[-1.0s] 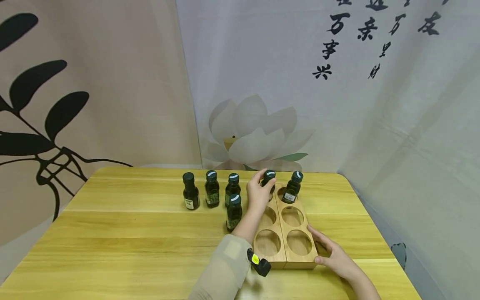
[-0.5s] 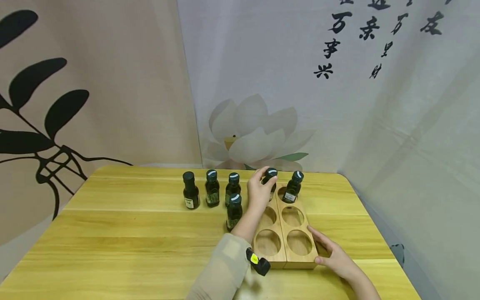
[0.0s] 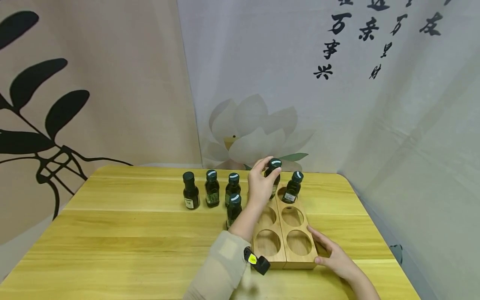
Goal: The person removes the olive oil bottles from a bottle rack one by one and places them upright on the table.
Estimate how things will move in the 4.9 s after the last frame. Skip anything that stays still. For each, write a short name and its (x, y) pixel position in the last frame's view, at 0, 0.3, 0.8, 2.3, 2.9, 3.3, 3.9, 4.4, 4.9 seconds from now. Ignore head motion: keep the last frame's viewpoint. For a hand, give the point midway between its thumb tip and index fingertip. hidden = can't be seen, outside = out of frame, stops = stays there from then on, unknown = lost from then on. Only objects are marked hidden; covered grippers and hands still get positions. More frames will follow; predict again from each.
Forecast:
dark green olive oil bottle: (273, 178) (274, 174) (268, 174) (214, 189) (212, 205) (211, 211) stops
left hand: (274, 162) (277, 157) (273, 152) (212, 168) (208, 187) (207, 194) (206, 193) (217, 184) (251, 192)

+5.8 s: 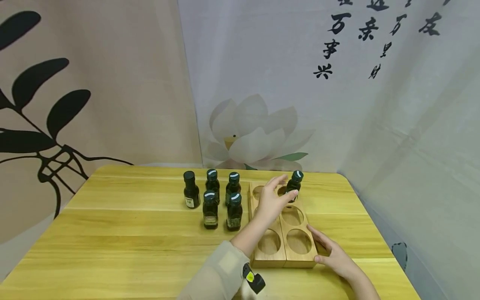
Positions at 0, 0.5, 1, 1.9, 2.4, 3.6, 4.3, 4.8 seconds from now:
dark green olive oil bottle: (293, 187) (293, 187) (294, 187) (291, 185) (290, 178) (272, 163) (235, 162) (207, 163)
left hand: (288, 181) (291, 174) (295, 173) (293, 169) (293, 161) (277, 138) (236, 136) (205, 136)

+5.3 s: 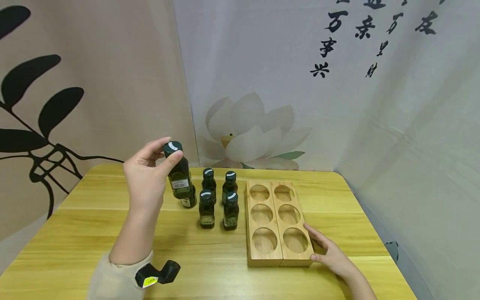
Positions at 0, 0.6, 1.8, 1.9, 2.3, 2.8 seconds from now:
dark green olive oil bottle: (179, 172) (180, 189) (183, 208) stops
left hand: (174, 145) (174, 166) (177, 190) (177, 191) stops

